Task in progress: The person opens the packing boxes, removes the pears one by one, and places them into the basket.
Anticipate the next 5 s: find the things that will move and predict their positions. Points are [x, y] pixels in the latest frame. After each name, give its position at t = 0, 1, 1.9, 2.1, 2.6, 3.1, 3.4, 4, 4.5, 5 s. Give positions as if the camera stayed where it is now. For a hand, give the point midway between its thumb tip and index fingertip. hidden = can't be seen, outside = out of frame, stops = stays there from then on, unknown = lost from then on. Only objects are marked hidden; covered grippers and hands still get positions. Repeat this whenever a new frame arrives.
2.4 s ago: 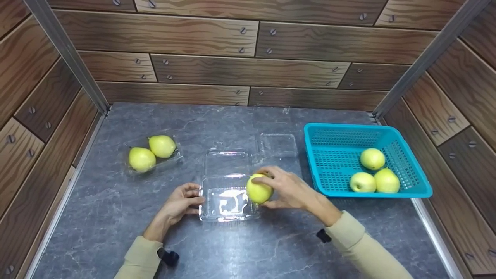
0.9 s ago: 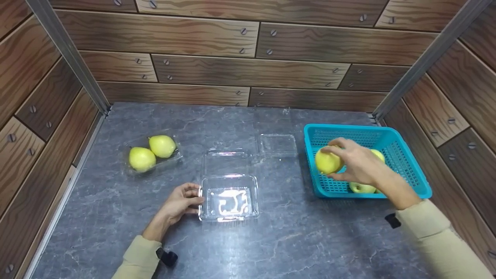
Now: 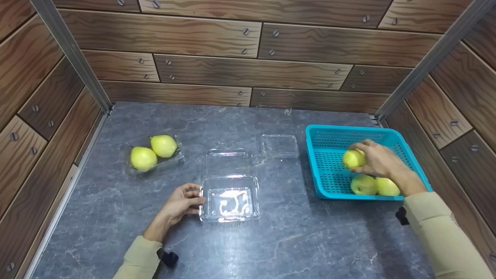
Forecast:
right hand: [353, 163] [354, 166] [353, 166] [353, 164] [346, 157] [330, 159] [317, 165] [288, 186] [265, 206] [255, 217]

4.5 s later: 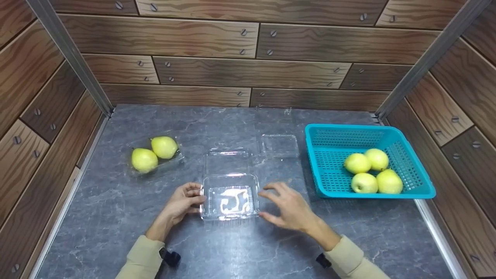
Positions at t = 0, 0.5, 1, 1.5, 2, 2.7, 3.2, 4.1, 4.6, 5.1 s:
empty clear plastic clamshell box: [229, 185] [230, 185] [230, 184] [230, 183] [231, 179] [232, 173] [232, 170] [230, 161] [232, 153] [231, 145]
left hand: [213, 196] [213, 196] [214, 195] [214, 192] [219, 191] [232, 203] [234, 201] [232, 190] [232, 181] [232, 173]
right hand: [265, 206] [255, 217] [251, 219] [252, 217] [253, 212] [252, 205] [251, 201] [250, 190] [250, 182] [250, 173]

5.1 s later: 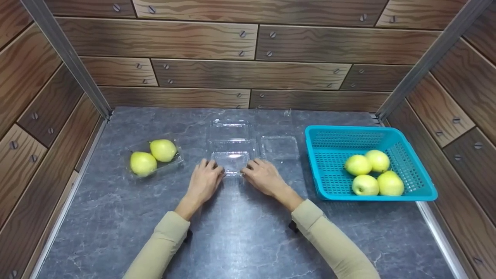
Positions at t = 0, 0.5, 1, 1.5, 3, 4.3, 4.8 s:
empty clear plastic clamshell box: [230, 147] [230, 141] [231, 137] stops
left hand: [231, 176] [233, 167] [232, 161] [233, 158] [198, 161] [170, 168] [169, 168]
right hand: [250, 176] [250, 167] [250, 162] [251, 158] [281, 164] [326, 188] [325, 191]

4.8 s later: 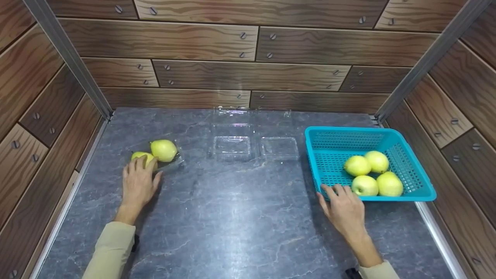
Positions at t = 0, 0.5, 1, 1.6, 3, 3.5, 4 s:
clear clamshell box with two pears: [154, 157] [155, 157] [157, 159] [161, 166] [180, 184] [195, 187] [210, 190]
left hand: [169, 168] [169, 168] [170, 172] [173, 178] [190, 197] [205, 201] [218, 204]

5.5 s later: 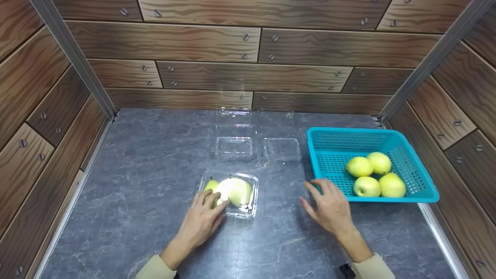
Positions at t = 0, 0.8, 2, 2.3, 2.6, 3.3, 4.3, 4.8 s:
clear clamshell box with two pears: [229, 194] [234, 195] [237, 196] stops
left hand: [236, 209] [240, 211] [241, 211] [240, 212] [240, 211] [217, 198] [220, 204] [224, 207]
right hand: [308, 192] [273, 201] [264, 203] [265, 206] [264, 208] [266, 216] [272, 211] [272, 212]

